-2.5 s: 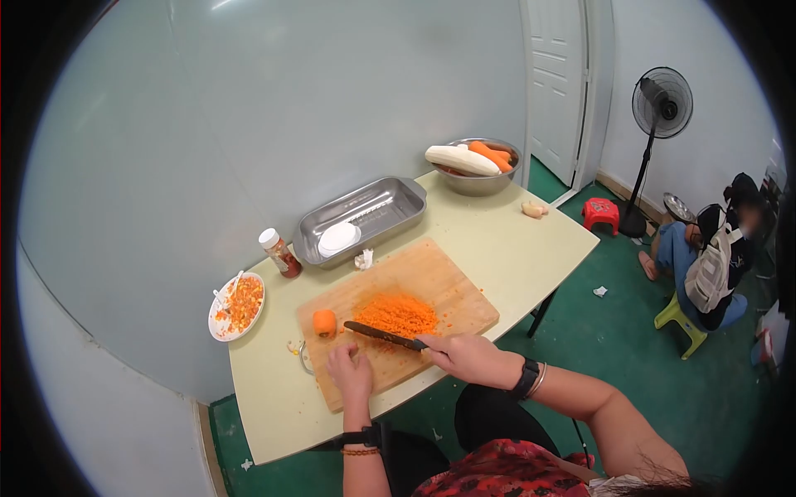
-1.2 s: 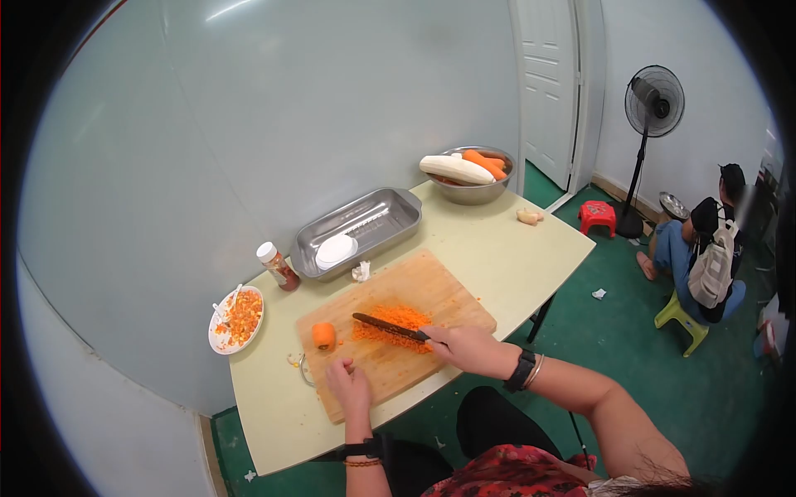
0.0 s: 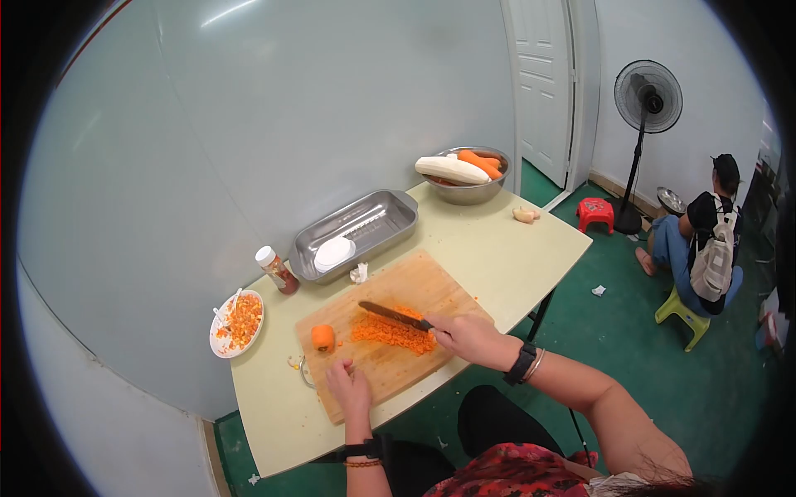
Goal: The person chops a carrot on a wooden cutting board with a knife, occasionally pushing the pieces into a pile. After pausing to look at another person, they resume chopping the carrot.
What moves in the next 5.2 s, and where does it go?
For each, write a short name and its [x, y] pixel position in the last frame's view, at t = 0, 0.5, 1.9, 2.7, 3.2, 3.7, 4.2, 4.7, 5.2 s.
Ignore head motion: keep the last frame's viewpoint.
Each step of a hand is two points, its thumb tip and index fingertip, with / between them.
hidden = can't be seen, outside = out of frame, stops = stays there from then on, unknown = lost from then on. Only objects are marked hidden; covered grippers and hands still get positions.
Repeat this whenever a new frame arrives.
black kitchen knife: [403, 318] [405, 313] [399, 326] [394, 316] [400, 317] [394, 325] [391, 319] [407, 310] [426, 311]
left hand: [355, 372]/[348, 363] [356, 372]/[348, 363] [398, 371]/[359, 355] [407, 383]/[360, 349] unknown
right hand: [437, 332]/[428, 321] [440, 327]/[431, 316] [431, 343]/[422, 330] [432, 335]/[423, 321] [433, 333]/[423, 319] [426, 339]/[417, 326] [428, 337]/[419, 325] [443, 320]/[429, 314] [464, 317]/[447, 311]

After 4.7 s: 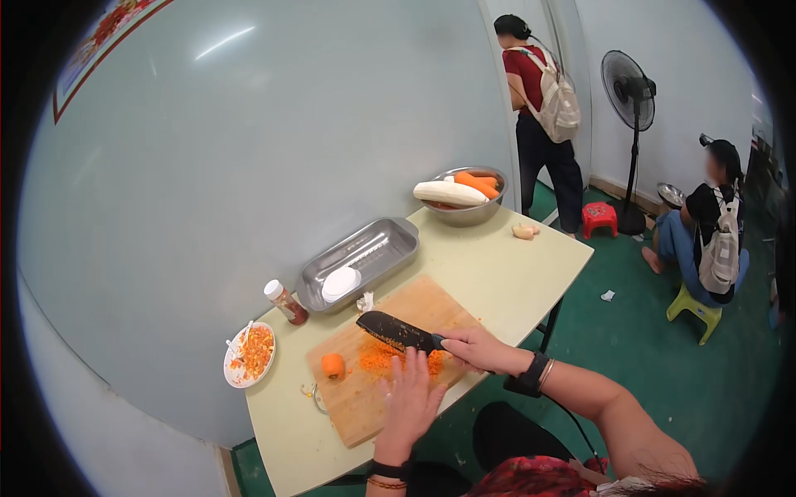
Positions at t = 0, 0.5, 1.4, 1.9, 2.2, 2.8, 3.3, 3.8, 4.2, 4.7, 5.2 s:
black kitchen knife: [410, 337] [428, 336] [440, 337] [414, 339] [411, 318] [447, 316] [407, 346] [403, 349] [401, 344] [410, 344] [402, 353]
left hand: [441, 386]/[415, 354] [437, 368]/[414, 339] [344, 339]/[371, 322] [340, 349]/[382, 321] [359, 347]/[398, 330] [392, 370]/[387, 360] [404, 388]/[382, 373] [409, 394]/[382, 386] [411, 395]/[384, 386] [396, 386]/[385, 383] [402, 401]/[380, 398]
right hand: [445, 344]/[432, 339] [465, 340]/[449, 335] [479, 340]/[467, 346] [448, 341]/[439, 351] [444, 327]/[431, 329] [476, 327]/[470, 318] [445, 357]/[436, 345] [439, 360]/[430, 348] [439, 358]/[430, 345] [444, 356]/[435, 343] [437, 364]/[427, 348]

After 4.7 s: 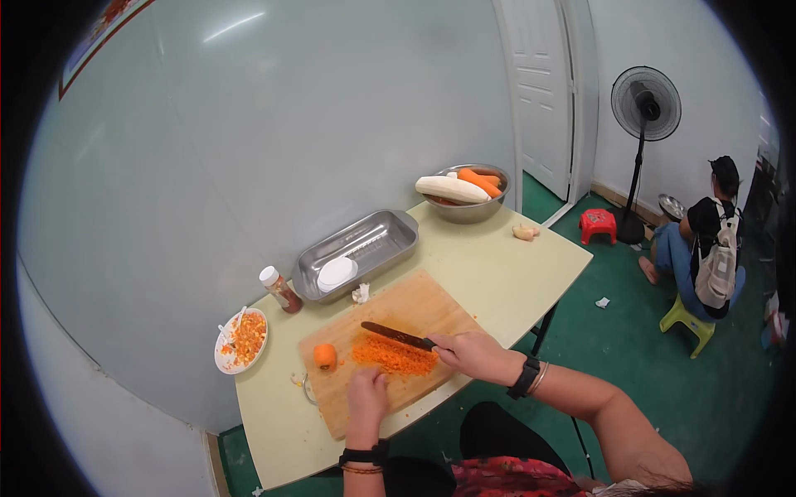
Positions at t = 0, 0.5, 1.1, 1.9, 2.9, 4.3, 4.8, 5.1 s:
black kitchen knife: [405, 338] [397, 347] [391, 343] [393, 356] [396, 344] [440, 373] [427, 356] [414, 335]
left hand: [388, 380]/[377, 377] [394, 395]/[371, 391] [395, 395]/[371, 393] [395, 395]/[370, 394] [393, 396]/[368, 392] [385, 396]/[367, 382] stops
right hand: [438, 352]/[430, 339] [432, 360]/[422, 343] [431, 362]/[421, 347] [428, 370]/[419, 354] [434, 359]/[425, 345] [492, 369]/[477, 356] [472, 351]/[462, 340] [453, 340]/[445, 327]

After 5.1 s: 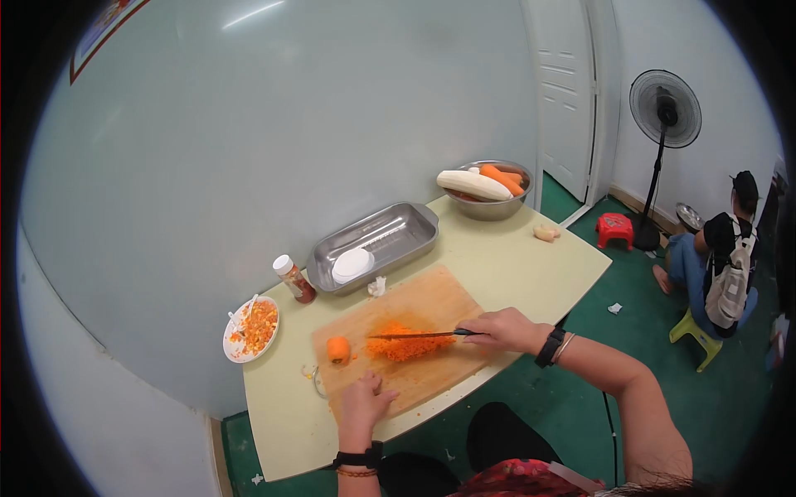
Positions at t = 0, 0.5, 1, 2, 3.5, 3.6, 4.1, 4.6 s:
black kitchen knife: [430, 334] [417, 335] [415, 328] [449, 318] [420, 321] [420, 328] [416, 324] [427, 323]
left hand: [396, 394]/[378, 377] [396, 394]/[377, 388] [401, 396]/[378, 391] [412, 388]/[379, 387] stops
right hand: [470, 342]/[462, 328] [450, 347]/[442, 332] [448, 350]/[441, 336] [475, 341]/[472, 326] [452, 341]/[446, 330] [452, 343]/[446, 332] [450, 342]/[445, 332] [463, 341]/[455, 326]

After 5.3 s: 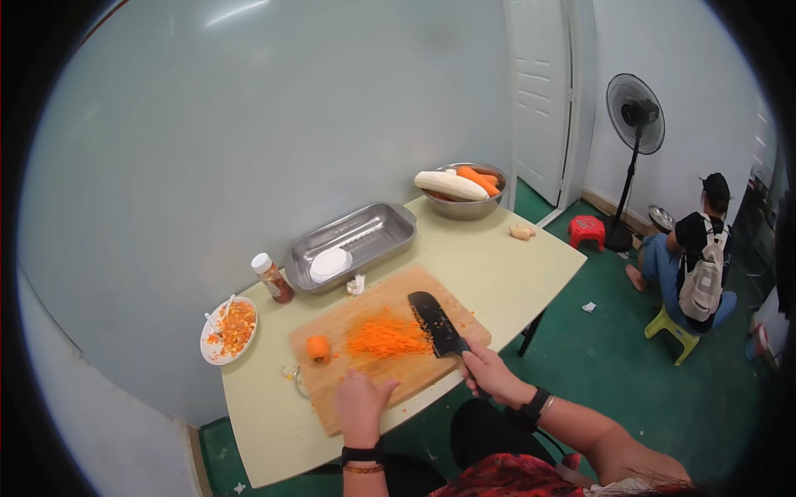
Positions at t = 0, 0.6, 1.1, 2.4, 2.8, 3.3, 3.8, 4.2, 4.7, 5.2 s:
black kitchen knife: [443, 333] [419, 303] [403, 315] [406, 323] [407, 324] [403, 328] [395, 327] [387, 331] [392, 330] [394, 330]
right hand: [465, 355]/[456, 340] [445, 316]/[437, 301] [435, 328]/[425, 315] [438, 337]/[431, 325] [437, 340]/[432, 329] [435, 343]/[428, 332] [430, 343]/[421, 331] stops

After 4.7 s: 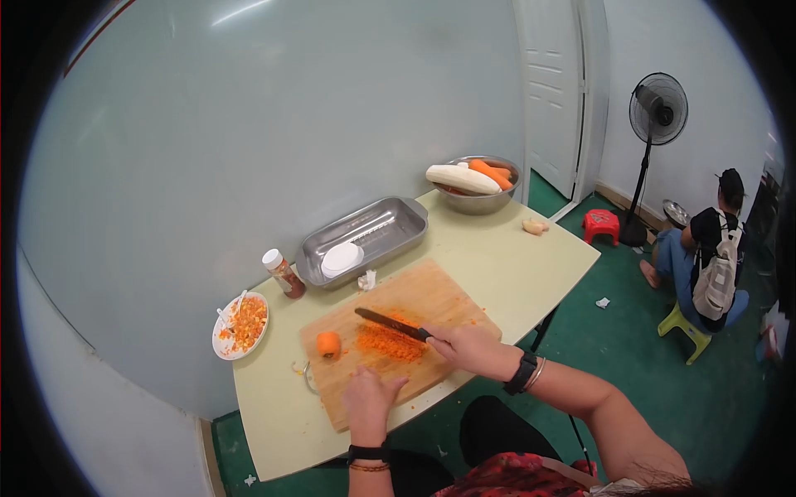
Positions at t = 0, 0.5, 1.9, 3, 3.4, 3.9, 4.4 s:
black kitchen knife: [400, 327] [403, 327] [395, 329] [395, 339] [400, 331] [398, 339] [395, 344]
left hand: [405, 380]/[372, 380] [404, 380]/[371, 378] [404, 379]/[372, 378] [395, 383]/[375, 382] [382, 375]/[373, 379] [388, 366]/[374, 356] [398, 388]/[366, 369]
right hand: [433, 343]/[427, 330] [434, 343]/[428, 330] [430, 348]/[424, 334] [427, 356]/[420, 339] [432, 350]/[426, 335] [436, 358]/[427, 342] [430, 360]/[421, 345]

